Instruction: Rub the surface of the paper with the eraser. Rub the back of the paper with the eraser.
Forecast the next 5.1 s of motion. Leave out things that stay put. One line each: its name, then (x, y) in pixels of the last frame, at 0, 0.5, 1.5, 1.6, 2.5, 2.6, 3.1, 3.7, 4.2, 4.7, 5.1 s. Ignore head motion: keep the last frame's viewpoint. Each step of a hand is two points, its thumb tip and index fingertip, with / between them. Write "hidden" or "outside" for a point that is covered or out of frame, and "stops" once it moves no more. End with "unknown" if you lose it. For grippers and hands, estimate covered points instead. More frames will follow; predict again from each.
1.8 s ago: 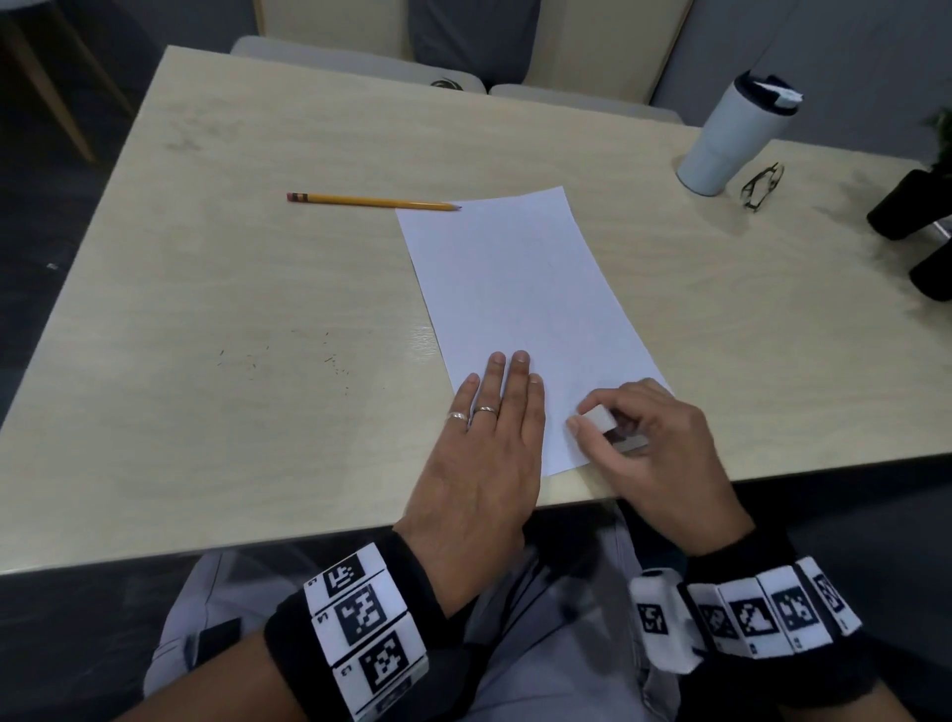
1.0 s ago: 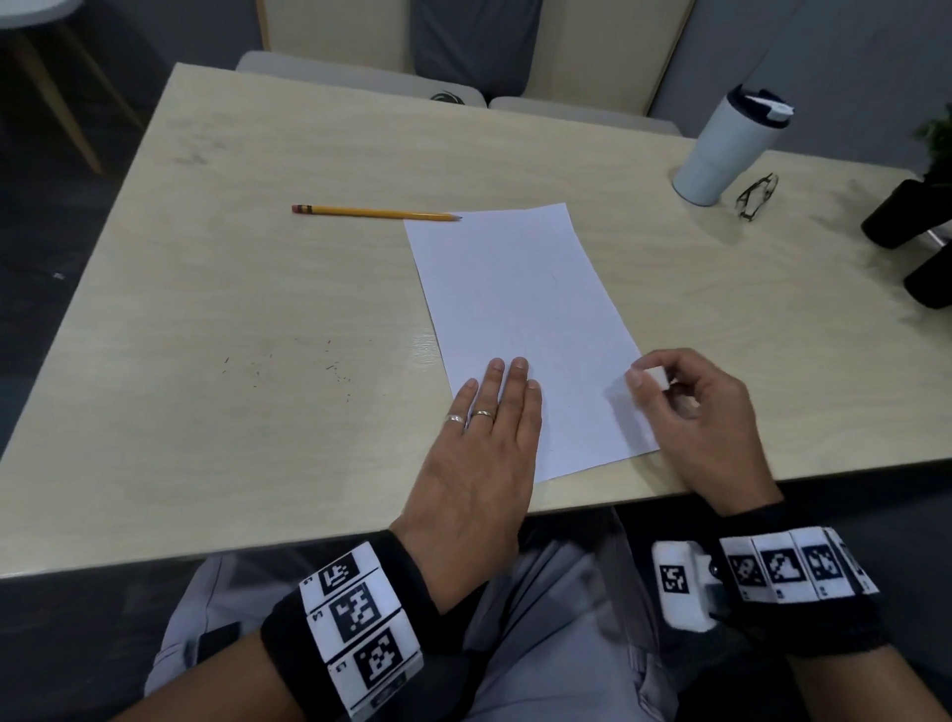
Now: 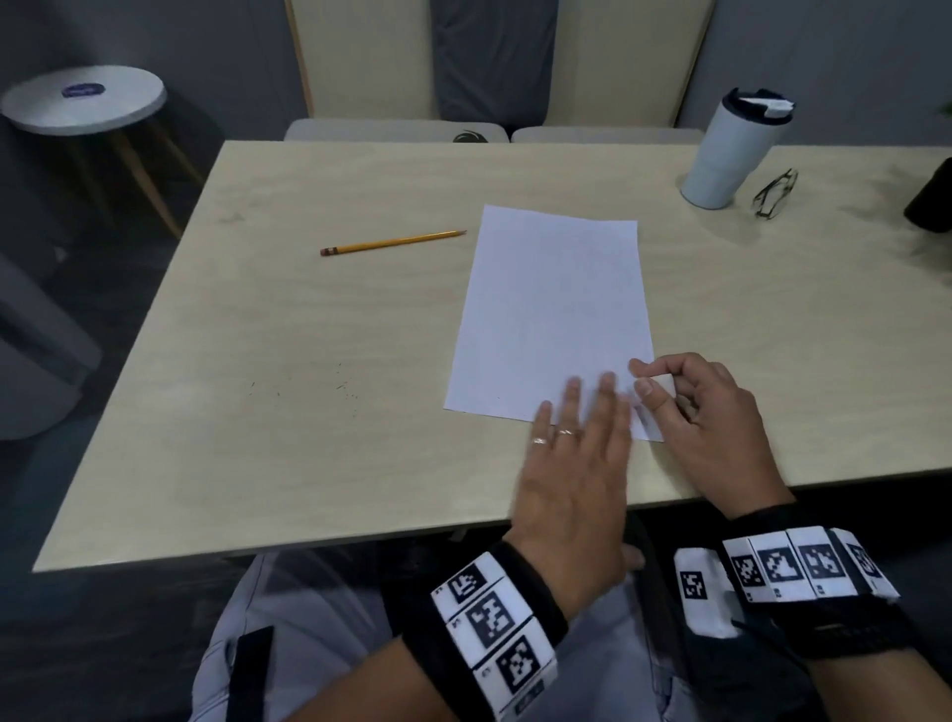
white sheet of paper: (558, 310) (554, 310) (557, 310) (559, 310) (559, 315) (557, 316) (563, 316) (543, 331) (540, 337) (520, 354) (521, 354)
small white eraser: (662, 386) (663, 384) (662, 386) (662, 385) (663, 388) (663, 388) (667, 388) (691, 383) (655, 396) (638, 412) (614, 462)
left hand: (653, 547)/(609, 390) (660, 554)/(623, 385) (603, 440)/(541, 366) (533, 400)/(439, 341) (494, 468)/(439, 382) (455, 430)/(367, 363) (496, 471)/(441, 376) (569, 526)/(540, 432) (562, 417)/(551, 369) (555, 415)/(529, 385) (555, 405)/(539, 350)
right hand: (644, 383)/(643, 376) (643, 383)/(643, 375) (642, 384)/(643, 377) (641, 383)/(643, 378) (642, 386)/(645, 384) (646, 382)/(645, 381) (666, 380)/(666, 376) (673, 384)/(672, 377) (643, 410)/(631, 378) (635, 429)/(614, 395) (590, 471)/(594, 466)

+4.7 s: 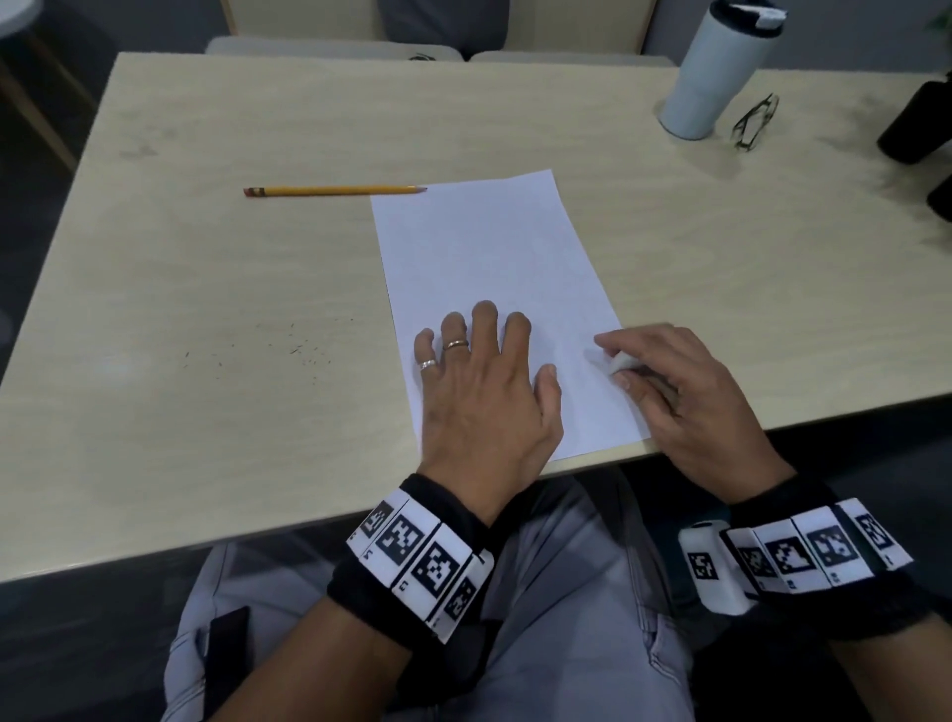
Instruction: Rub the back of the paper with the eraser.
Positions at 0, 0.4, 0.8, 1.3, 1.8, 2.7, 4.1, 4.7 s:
small white eraser: (625, 362) (604, 417) (608, 418) (605, 417) (632, 415) (595, 384) (618, 364) (631, 366)
left hand: (539, 370)/(509, 339) (539, 360)/(518, 300) (533, 358)/(516, 301) (533, 358)/(515, 300) (531, 359)/(513, 300) (529, 358)/(500, 296) stops
right hand: (621, 381)/(600, 346) (578, 427)/(582, 422) (580, 432)/(584, 424) (577, 425)/(582, 425) (605, 425)/(604, 423) (570, 397)/(571, 397) (597, 371)/(597, 373) (607, 374)/(606, 372)

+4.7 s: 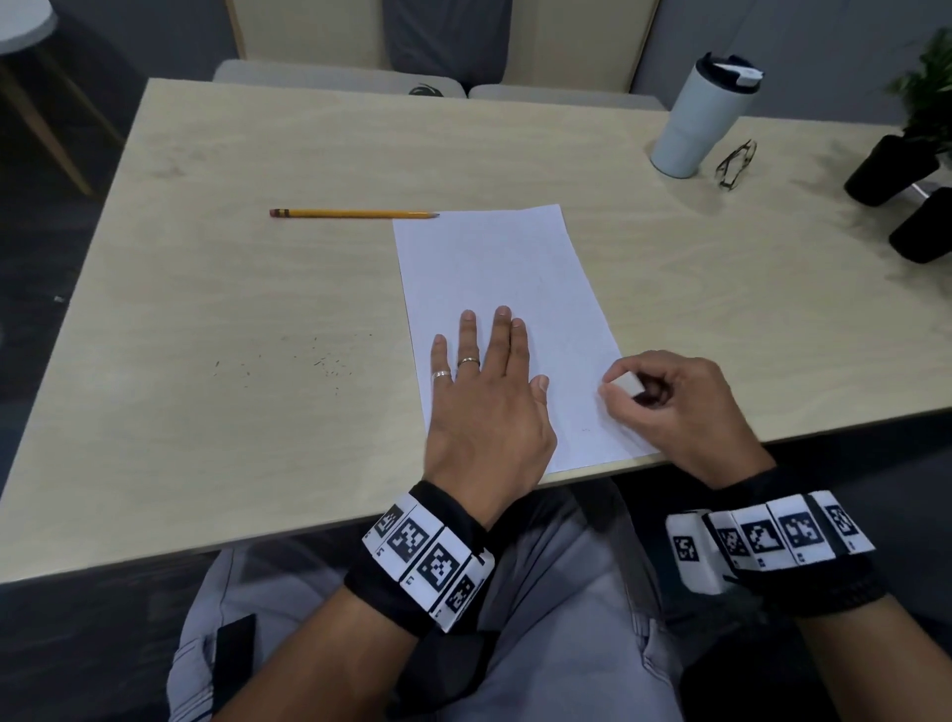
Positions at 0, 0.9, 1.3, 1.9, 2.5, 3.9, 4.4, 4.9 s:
small white eraser: (628, 384) (612, 410) (636, 405) (602, 436) (612, 434) (603, 411) (621, 384) (581, 390)
right hand: (606, 391)/(605, 389) (589, 421)/(589, 419) (617, 417)/(614, 414) (578, 453)/(578, 449) (590, 452)/(589, 446) (584, 426)/(582, 421) (599, 395)/(597, 391) (561, 403)/(560, 401)

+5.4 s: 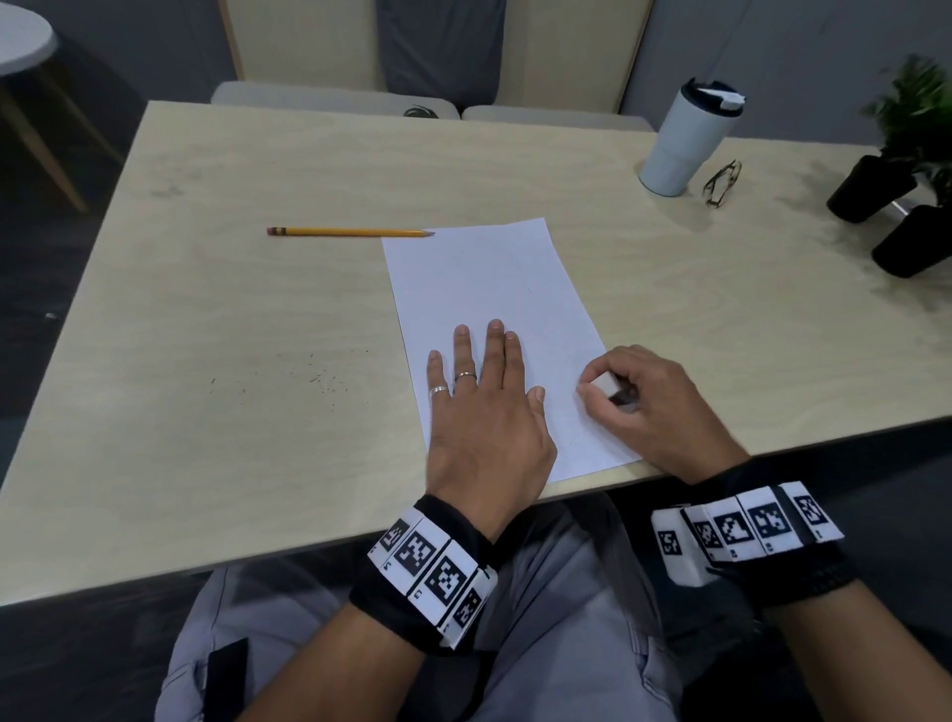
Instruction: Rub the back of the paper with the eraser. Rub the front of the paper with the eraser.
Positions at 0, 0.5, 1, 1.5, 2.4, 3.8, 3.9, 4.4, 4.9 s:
white sheet of paper: (495, 342) (497, 341) (497, 341) (496, 341) (530, 327) (549, 317) stops
small white eraser: (605, 384) (595, 402) (621, 421) (627, 428) (625, 355) (635, 356) stops
left hand: (532, 388)/(504, 335) (533, 387)/(505, 332) (533, 389)/(504, 334) (532, 387)/(504, 333) (617, 453)/(623, 375) (464, 399)/(370, 355) (485, 394)/(398, 343) (473, 378)/(376, 330) (464, 429)/(385, 358)
right hand: (587, 392)/(585, 392) (573, 416)/(571, 415) (596, 436)/(593, 434) (600, 442)/(599, 440) (612, 354)/(605, 353) (619, 353)/(616, 356) stops

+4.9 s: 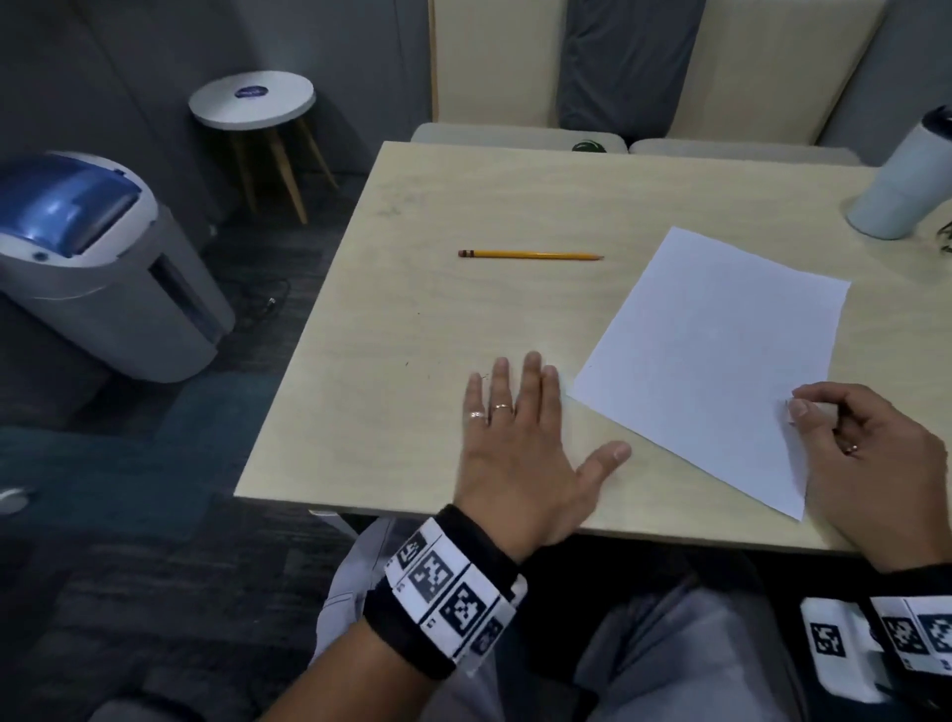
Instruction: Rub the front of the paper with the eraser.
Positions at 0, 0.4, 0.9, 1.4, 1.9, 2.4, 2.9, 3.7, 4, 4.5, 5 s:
white sheet of paper: (724, 356) (734, 351) (734, 351) (737, 351) (736, 350) (702, 336) (654, 340) (643, 340) (643, 341) (649, 342) (652, 339)
small white eraser: (823, 412) (822, 413) (822, 412) (823, 413) (837, 412) (853, 411) (817, 447) (793, 457) (787, 452) (794, 433) (827, 422)
left hand: (617, 448)/(546, 368) (632, 469)/(565, 378) (633, 434)/(565, 343) (611, 440)/(544, 338) (752, 560)/(729, 454) (732, 535)/(713, 462) (698, 461)/(722, 459) (730, 443)/(714, 385) stops
right hand: (800, 405)/(795, 408) (803, 405)/(799, 404) (803, 406)/(798, 404) (802, 405)/(796, 402) (816, 398)/(811, 397) (833, 411)/(840, 399) (792, 453)/(793, 441) (763, 461)/(768, 459) (761, 456)/(766, 454) (769, 439)/(772, 436) (800, 427)/(800, 426)

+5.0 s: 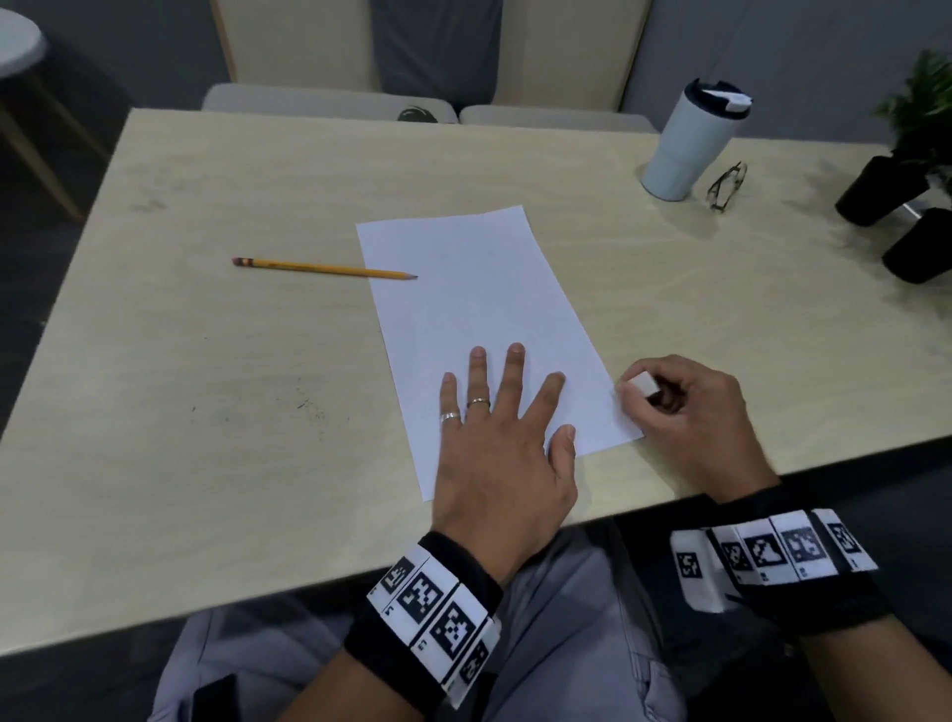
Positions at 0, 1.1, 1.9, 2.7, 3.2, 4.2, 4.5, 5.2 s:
white sheet of paper: (483, 330) (485, 335) (486, 333) (485, 329) (510, 314) (550, 298) (559, 295) (806, 95)
small white eraser: (644, 384) (616, 383) (657, 399) (663, 402) (612, 355) (652, 257) (638, 257) (884, 218)
left hand: (565, 426)/(551, 369) (572, 427)/(556, 368) (569, 431)/(553, 375) (571, 429)/(559, 372) (541, 436)/(545, 398) (572, 455)/(525, 398) (573, 456)/(530, 398) (714, 500)/(703, 410)
right hand: (625, 391)/(624, 392) (594, 390)/(593, 391) (637, 406)/(634, 409) (643, 407)/(641, 404) (601, 364)/(594, 366) (605, 297)/(646, 271) (596, 298)/(637, 262) (818, 184)/(867, 203)

